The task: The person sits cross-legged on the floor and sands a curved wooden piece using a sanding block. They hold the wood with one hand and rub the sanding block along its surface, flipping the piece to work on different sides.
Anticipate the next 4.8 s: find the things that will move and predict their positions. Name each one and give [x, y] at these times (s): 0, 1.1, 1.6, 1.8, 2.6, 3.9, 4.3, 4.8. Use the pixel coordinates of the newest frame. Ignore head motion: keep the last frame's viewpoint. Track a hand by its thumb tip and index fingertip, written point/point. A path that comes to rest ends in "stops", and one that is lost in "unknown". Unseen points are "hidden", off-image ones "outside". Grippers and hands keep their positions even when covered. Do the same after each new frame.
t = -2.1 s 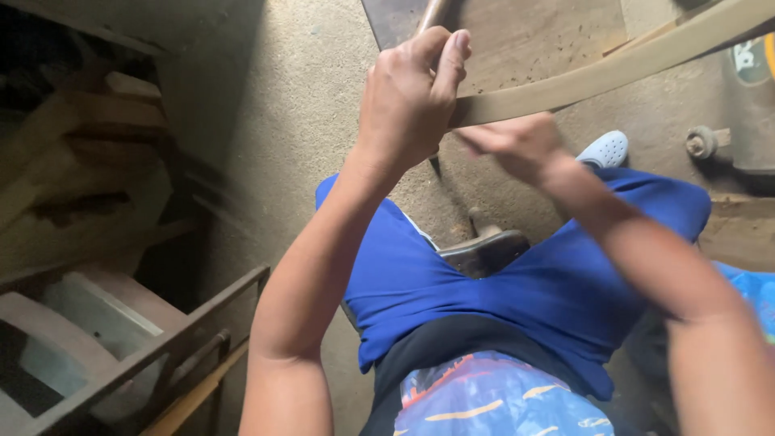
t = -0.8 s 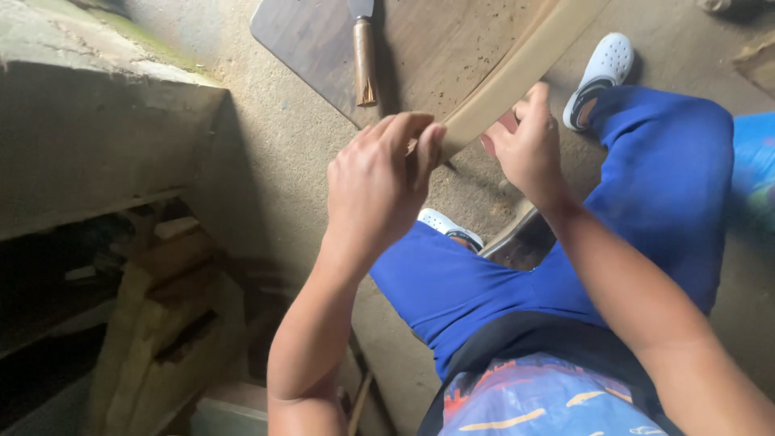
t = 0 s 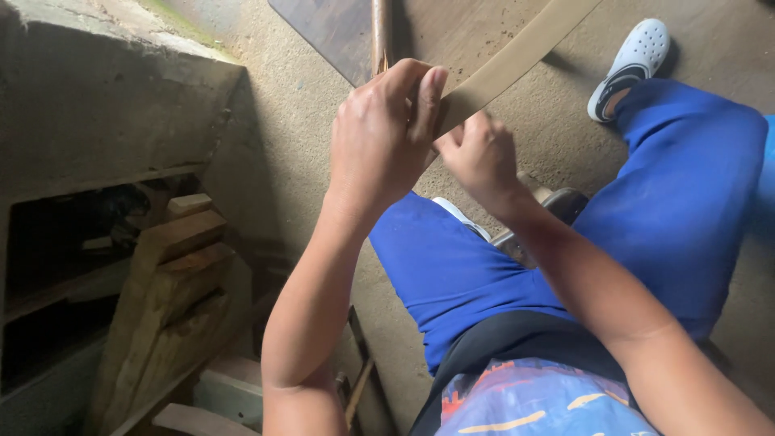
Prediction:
curved wooden frame: [523, 51] [540, 35] [536, 33] [537, 35] [538, 36] [528, 47] stops
small reddish sanding block: hidden hidden hidden [459, 148] [463, 142] [443, 164] [466, 148] [451, 159]
left hand: [441, 73]/[434, 94] [428, 66]/[420, 94] [422, 63]/[418, 88] [419, 65]/[410, 98] [420, 67]/[417, 92] stops
right hand: [450, 130]/[469, 125] [429, 116]/[447, 99] [431, 116]/[442, 104] [426, 112]/[437, 99] [428, 116]/[439, 105] [414, 120]/[430, 121] [432, 109]/[445, 108] [433, 114]/[443, 112]

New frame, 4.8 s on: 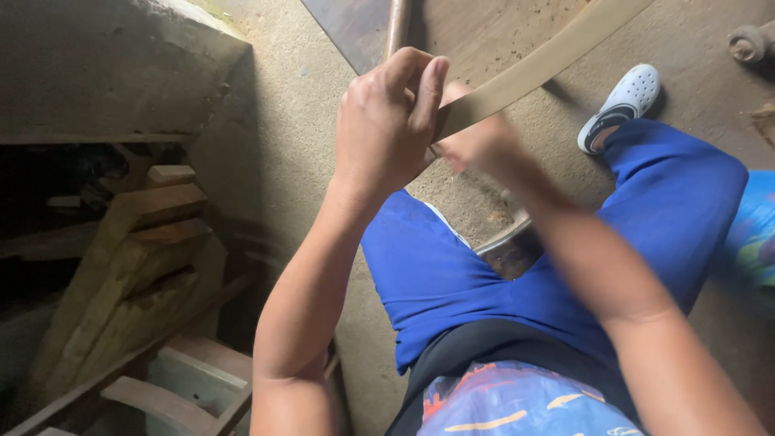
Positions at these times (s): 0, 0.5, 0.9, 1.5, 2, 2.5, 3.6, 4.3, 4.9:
curved wooden frame: [545, 63] [546, 57] [560, 55] [583, 75] [579, 68] [576, 61] [564, 72] stops
left hand: [442, 63]/[434, 81] [443, 61]/[436, 78] [408, 44]/[430, 69] [411, 69]/[414, 76] [456, 68]/[443, 77] [452, 69]/[446, 64] [451, 73]/[439, 67] stops
right hand: [442, 114]/[452, 114] [441, 121]/[449, 117] [445, 123]/[462, 118] [440, 122]/[473, 121] [430, 130]/[447, 138] [426, 117]/[432, 107] [462, 119]/[471, 123] [427, 131]/[447, 135] [421, 133]/[433, 109]

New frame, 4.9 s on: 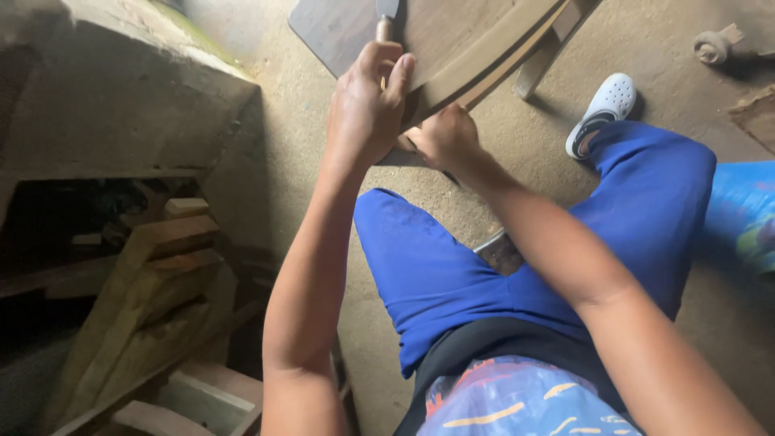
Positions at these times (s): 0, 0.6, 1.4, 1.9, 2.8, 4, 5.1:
curved wooden frame: [503, 48] [512, 36] [499, 48] stops
right hand: [403, 133]/[412, 112] [409, 122]/[420, 123] [450, 115]/[460, 122] [414, 120]/[424, 124] [415, 126]/[430, 128] [421, 119]/[434, 130] [435, 122]/[459, 122]

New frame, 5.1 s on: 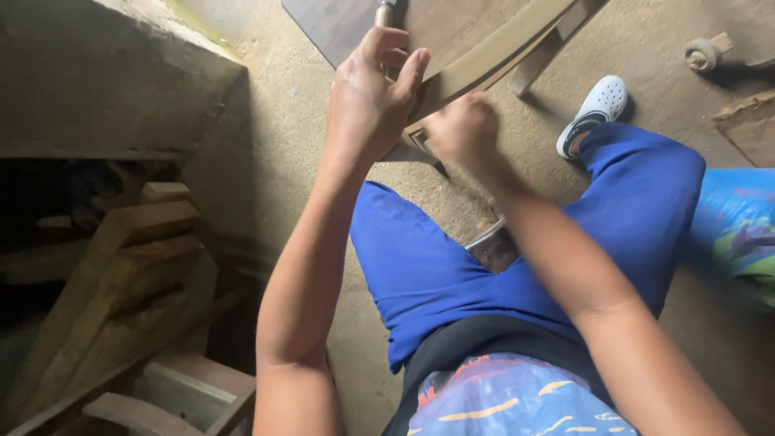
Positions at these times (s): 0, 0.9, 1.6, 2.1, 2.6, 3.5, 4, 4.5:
curved wooden frame: [518, 36] [511, 36] [516, 37] [508, 33] [510, 37] [516, 36] [515, 27] [531, 20]
small reddish sanding block: hidden hidden hidden hidden [454, 130] [440, 139] [497, 99] [505, 95]
left hand: [424, 53]/[409, 48] [425, 52]/[409, 44] [425, 49]/[409, 40] [423, 47]/[408, 38] [421, 51]/[405, 43] [412, 55]/[397, 47] [412, 48]/[399, 46] [384, 40]/[387, 51]
right hand: [437, 116]/[460, 117] [431, 108]/[456, 106] [410, 109]/[418, 101] [406, 111]/[418, 104] [437, 109]/[449, 124] [452, 128]/[430, 120] [499, 97]/[480, 97] [504, 85]/[488, 81]

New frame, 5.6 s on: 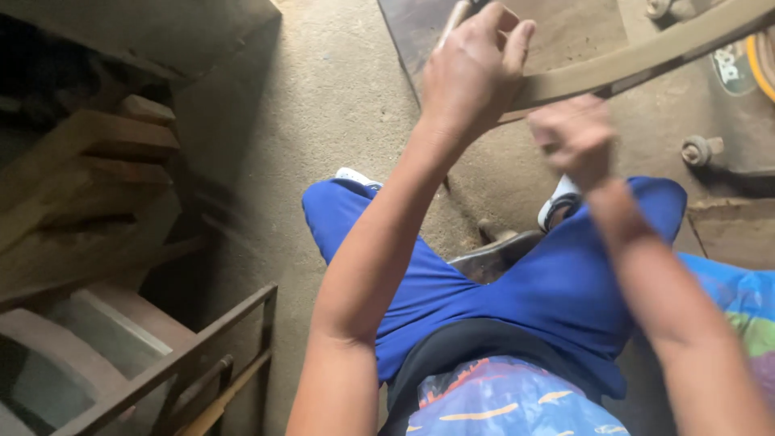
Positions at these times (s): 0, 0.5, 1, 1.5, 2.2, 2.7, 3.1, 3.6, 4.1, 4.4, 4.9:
curved wooden frame: [642, 58] [649, 60] [660, 52] [651, 55] [667, 53] [669, 49] [664, 49] [668, 50] [665, 53] [661, 54] [670, 51]
small reddish sanding block: [545, 137] [542, 133] [501, 139] [582, 121] [532, 135] [486, 145] [507, 145] [554, 136] [488, 150] [524, 135] [510, 135]
left hand: [529, 30]/[515, 39] [532, 23]/[519, 33] [533, 16]/[527, 33] [434, 117]/[476, 90] [490, 22]/[495, 5] [503, 11]/[510, 3] [503, 13]/[511, 6] [506, 12]/[511, 10] stops
right hand: [535, 123]/[526, 122] [532, 118]/[530, 126] [499, 132]/[496, 136] [569, 112]/[555, 117] [512, 131]/[506, 127] [504, 128]/[479, 126] [521, 139]/[493, 135] [546, 126]/[531, 128] [502, 143]/[482, 136] [539, 130]/[530, 134] [540, 140]/[515, 134]

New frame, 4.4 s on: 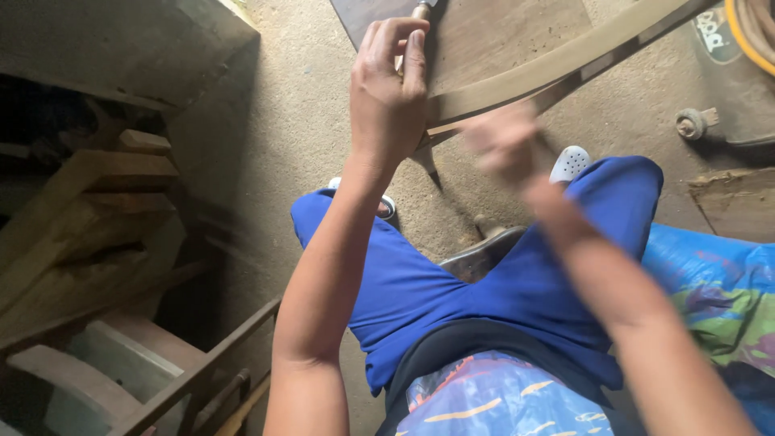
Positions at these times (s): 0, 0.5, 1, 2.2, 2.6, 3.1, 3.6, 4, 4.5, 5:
curved wooden frame: [572, 58] [579, 55] [577, 57] [572, 57] [565, 61] [567, 59] [569, 59] [567, 60] [566, 59] [538, 72]
small reddish sanding block: [477, 139] [462, 142] hidden [457, 144] [502, 132] [513, 125] [442, 155] [440, 154] [495, 132] [477, 130]
right hand: [491, 133]/[482, 139] [491, 144]/[467, 140] [494, 130]/[476, 128] [472, 136]/[442, 133] [492, 124]/[478, 125] [501, 118]/[483, 120] [449, 146]/[438, 141] [453, 141]/[433, 135] [511, 133]/[485, 132] [503, 131]/[483, 117]

